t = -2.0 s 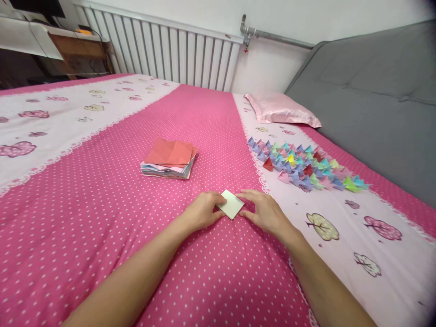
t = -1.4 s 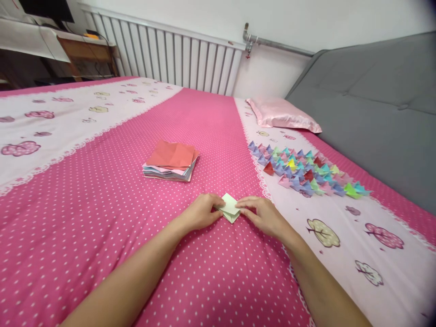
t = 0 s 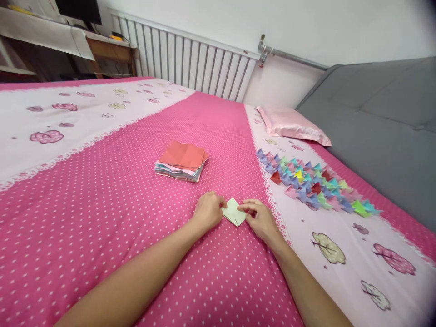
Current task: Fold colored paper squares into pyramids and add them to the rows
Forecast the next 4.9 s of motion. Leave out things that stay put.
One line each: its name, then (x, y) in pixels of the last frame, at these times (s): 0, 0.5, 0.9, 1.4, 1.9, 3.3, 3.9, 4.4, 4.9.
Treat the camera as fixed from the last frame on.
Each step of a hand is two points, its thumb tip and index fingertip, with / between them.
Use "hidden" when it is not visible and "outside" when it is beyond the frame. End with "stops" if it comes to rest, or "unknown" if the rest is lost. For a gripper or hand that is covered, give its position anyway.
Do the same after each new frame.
pale green folded paper: (234, 213) (233, 209) (238, 201) stops
left hand: (217, 208)/(225, 208) (216, 208)/(227, 205) (236, 205)/(236, 207) (234, 208)/(233, 189) (238, 208)/(238, 183) (239, 208)/(242, 187) (235, 210)/(239, 208) (237, 210)/(240, 202) (241, 207)/(241, 193)
right hand: (249, 215)/(237, 208) (247, 209)/(237, 203) (244, 204)/(240, 200) (243, 207)/(242, 190) (245, 204)/(244, 190) (243, 209)/(239, 201) (249, 205)/(245, 205) (243, 207)/(243, 191) (242, 207)/(246, 191)

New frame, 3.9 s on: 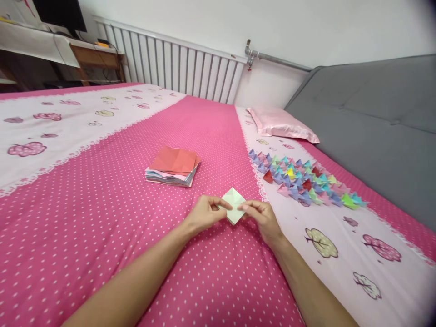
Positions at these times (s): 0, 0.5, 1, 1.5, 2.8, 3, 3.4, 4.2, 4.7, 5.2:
pale green folded paper: (234, 205) (232, 204) (230, 206) (231, 207) (236, 201) (232, 202) (228, 199) (228, 200) stops
left hand: (228, 214)/(233, 211) (231, 213)/(233, 205) (234, 211)/(234, 196) (233, 211)/(233, 187) (234, 209)/(230, 195) (238, 214)/(235, 213) (233, 208)/(232, 207) (235, 210)/(236, 204) (234, 209)/(235, 203) (236, 210)/(233, 209)
right hand: (242, 208)/(238, 208) (236, 210)/(236, 193) (235, 210)/(239, 193) (239, 210)/(244, 193) (239, 204)/(239, 198) (237, 206)/(241, 197) (239, 207)/(237, 196) (236, 209)/(235, 196) (237, 208)/(231, 200) (236, 209)/(228, 205)

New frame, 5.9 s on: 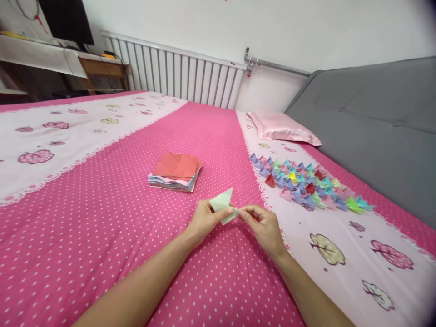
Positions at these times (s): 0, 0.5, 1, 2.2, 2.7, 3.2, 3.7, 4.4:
pale green folded paper: (223, 204) (225, 210) (225, 212) (240, 212) (241, 218) (241, 217) (239, 211) (238, 214)
left hand: (235, 210)/(233, 212) (238, 216)/(231, 222) (238, 218)/(231, 223) (236, 209)/(233, 217) (236, 210)/(234, 216) (237, 210)/(235, 214) (238, 213)/(236, 218) (237, 214)/(235, 210)

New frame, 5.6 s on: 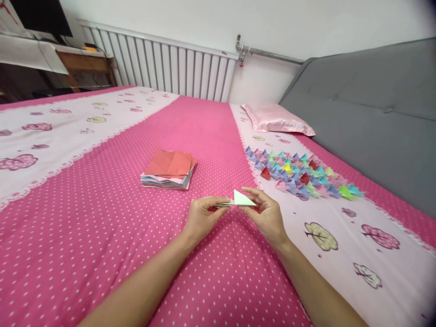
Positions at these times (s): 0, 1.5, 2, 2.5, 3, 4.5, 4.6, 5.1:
pale green folded paper: (238, 201) (236, 213) (239, 222) (237, 213) (236, 214) (233, 212) (231, 214) (221, 224)
left hand: (228, 209)/(231, 201) (235, 215)/(235, 219) (229, 218)/(230, 215) (229, 218)/(227, 209) (226, 220)/(225, 212) (223, 220)/(223, 216) (224, 221)/(224, 217) (232, 226)/(233, 222)
right hand: (239, 205)/(242, 188) (237, 212)/(233, 204) (240, 217)/(232, 216) (235, 218)/(240, 218) (234, 219)/(234, 209) (241, 211)/(237, 206) (242, 211)/(237, 208) (237, 217)/(235, 219)

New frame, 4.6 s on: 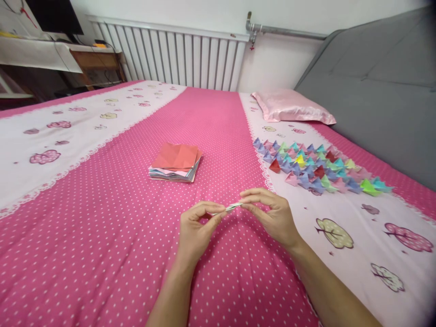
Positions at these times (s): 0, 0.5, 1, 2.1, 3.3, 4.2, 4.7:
pale green folded paper: (233, 207) (222, 216) (223, 215) (237, 214) (222, 206) (230, 217) (229, 210)
left hand: (225, 213)/(225, 210) (233, 218)/(235, 215) (230, 216)/(231, 217) (237, 219)/(238, 198) (229, 213)/(222, 196) (225, 217)/(228, 194) (228, 215)/(220, 190)
right hand: (244, 204)/(239, 201) (238, 210)/(236, 212) (241, 206)/(237, 205) (241, 202)/(237, 191) (228, 223)/(226, 208) (241, 215)/(224, 207) (240, 216)/(224, 205)

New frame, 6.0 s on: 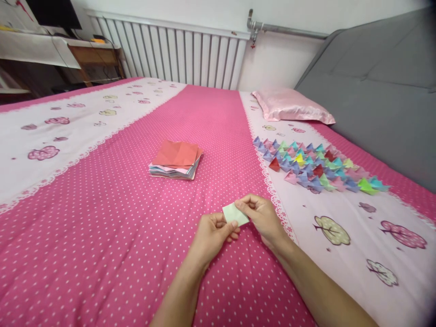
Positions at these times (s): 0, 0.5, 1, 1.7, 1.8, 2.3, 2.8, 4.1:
left hand: (239, 221)/(238, 223) (231, 225)/(237, 218) (231, 231)/(233, 216) (232, 232)/(233, 216) (232, 232)/(233, 216) (230, 234)/(233, 222) (228, 214)/(235, 214) (231, 217)/(230, 218)
right hand: (237, 201)/(238, 208) (237, 207)/(237, 202) (235, 216)/(237, 213) (243, 212)/(236, 209) (240, 210)/(232, 207) (237, 219)/(226, 211) (239, 224)/(229, 210) (239, 222)/(234, 212)

